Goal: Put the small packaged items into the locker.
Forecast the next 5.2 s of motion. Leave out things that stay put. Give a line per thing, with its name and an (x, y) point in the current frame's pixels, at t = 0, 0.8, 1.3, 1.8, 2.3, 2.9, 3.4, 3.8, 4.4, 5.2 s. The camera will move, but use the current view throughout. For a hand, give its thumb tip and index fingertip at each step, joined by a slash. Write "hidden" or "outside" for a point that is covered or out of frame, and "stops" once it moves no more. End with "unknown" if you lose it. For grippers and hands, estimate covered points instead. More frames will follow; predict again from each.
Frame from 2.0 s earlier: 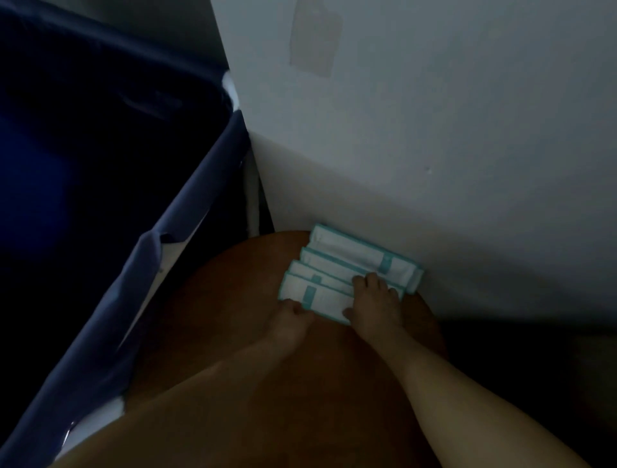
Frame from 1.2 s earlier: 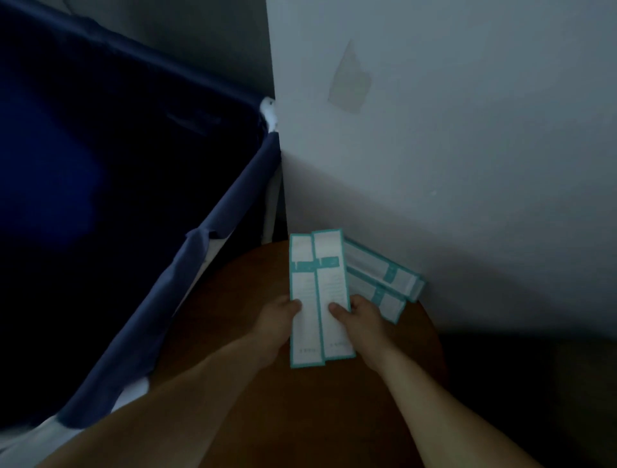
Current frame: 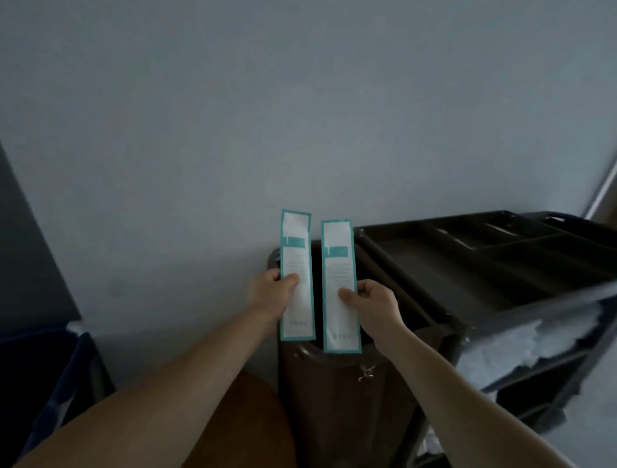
white and teal flat packet: (297, 276) (569, 244) (520, 218) (517, 222) (512, 229) (539, 250) (526, 278) (526, 278) (544, 283) hidden
white and teal flat packet: (340, 287) (616, 272) (537, 246) (498, 283) (500, 287) (499, 288) (499, 288) (499, 288) (499, 288) hidden
left hand: (296, 279)/(298, 284) (552, 245)/(546, 242) (504, 221)/(502, 219) (488, 226)/(489, 227) (484, 230)/(484, 233) (507, 241)/(510, 244) (490, 244)/(490, 245) (498, 245)/(496, 246) (496, 262)/(471, 255) (298, 438)/(239, 420)
right hand: (340, 290)/(343, 290) outside (544, 250)/(548, 249) (515, 289)/(515, 288) (514, 289)/(520, 284) (526, 255)/(530, 258) (522, 289)/(525, 288) (521, 291)/(526, 289) (508, 272)/(505, 273) (344, 358)/(318, 328)

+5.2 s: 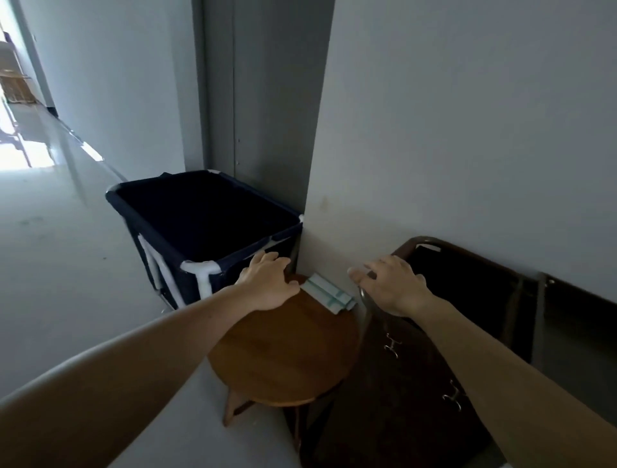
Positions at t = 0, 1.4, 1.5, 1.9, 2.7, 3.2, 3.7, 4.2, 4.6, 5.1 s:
white and teal long packet: (323, 296) (323, 296) (323, 296) (323, 296) (312, 302) (294, 298) (282, 292) (287, 262) (316, 233) (460, 275)
white and teal long packet: hidden hidden hidden hidden (317, 281) (310, 293) (306, 305) (306, 246) (322, 216) (467, 278)
left hand: (298, 281)/(288, 254) (300, 264)/(299, 263) (302, 268)/(302, 268) (307, 289)/(305, 291) (307, 283)/(307, 289) (293, 281)/(295, 283) (285, 277)/(286, 276) (288, 246)/(288, 246) (316, 215)/(316, 215) (458, 251)/(460, 252)
right hand: (349, 268)/(365, 261) (324, 279)/(332, 284) (324, 284)/(334, 286) (328, 296)/(335, 289) (325, 291)/(327, 292) (313, 301)/(320, 297) (305, 315)/(309, 311) (301, 260)/(307, 257) (332, 227)/(330, 231) (485, 294)/(498, 293)

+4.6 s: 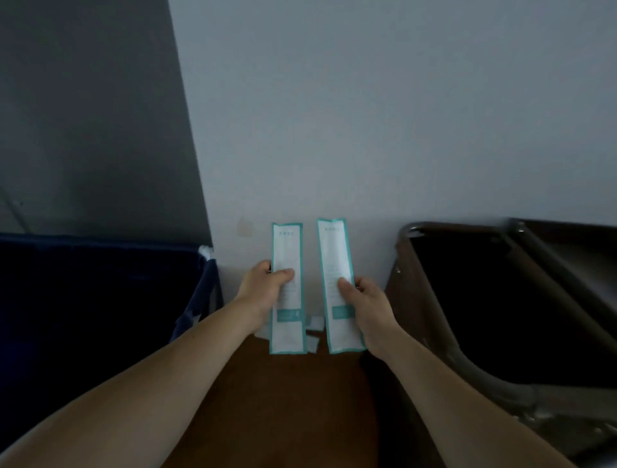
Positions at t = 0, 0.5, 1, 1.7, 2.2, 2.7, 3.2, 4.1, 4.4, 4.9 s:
white and teal long packet: (287, 288) (608, 297) outside outside outside outside outside outside outside outside
white and teal long packet: (339, 286) outside outside outside outside outside outside stops
left hand: (294, 272)/(291, 271) (613, 277)/(611, 277) outside outside outside outside outside outside outside outside
right hand: (336, 283)/(338, 290) outside outside outside outside outside outside outside outside outside

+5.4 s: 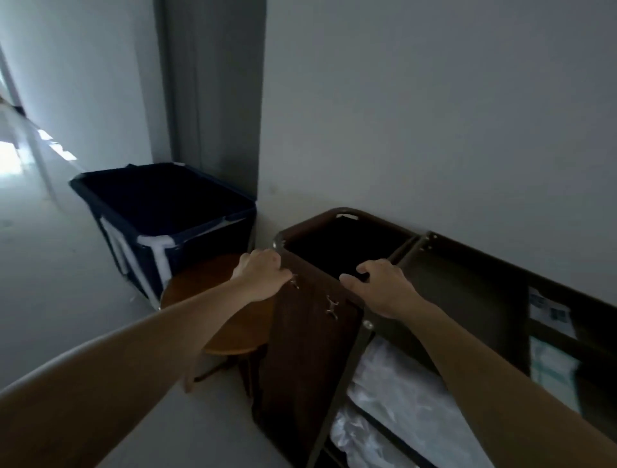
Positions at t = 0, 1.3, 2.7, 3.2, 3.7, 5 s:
white and teal long packet: hidden (243, 230) (255, 271) (251, 273) (245, 270) (322, 216)
white and teal long packet: hidden (285, 269) (285, 269) (279, 270) (267, 285) (315, 239)
left hand: (288, 269)/(280, 269) (217, 212)/(216, 212) (257, 264)/(257, 265) (252, 266)/(252, 269) (245, 264)/(246, 265) (313, 201)/(314, 201)
right hand: (341, 275)/(358, 270) (243, 220)/(250, 222) (254, 274)/(259, 273) (279, 275)/(287, 272) (259, 284)/(270, 286) (323, 234)/(321, 248)

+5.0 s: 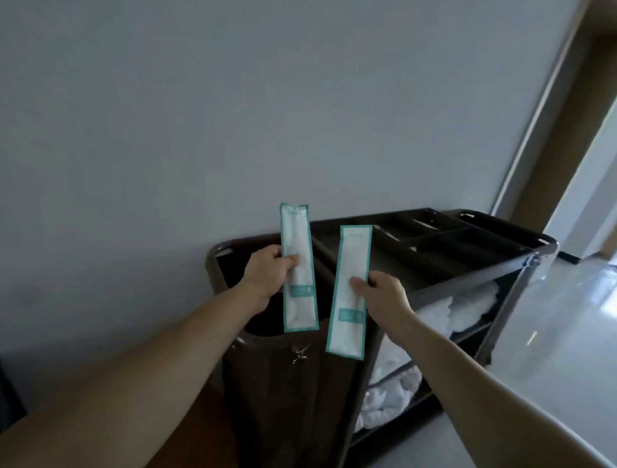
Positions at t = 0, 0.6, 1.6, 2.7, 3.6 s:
white and teal long packet: (299, 267) (496, 271) (461, 217) (470, 227) (476, 255)
white and teal long packet: (350, 291) (570, 310) (507, 225) (490, 251) (490, 251)
left hand: (298, 259)/(298, 258) (514, 260)/(511, 261) (466, 207)/(468, 207) (474, 219)/(472, 223) (472, 222)/(473, 225)
right hand: (352, 281)/(357, 296) (568, 297)/(565, 302) (499, 221)/(504, 222) (484, 227)/(484, 237) (489, 257)/(493, 258)

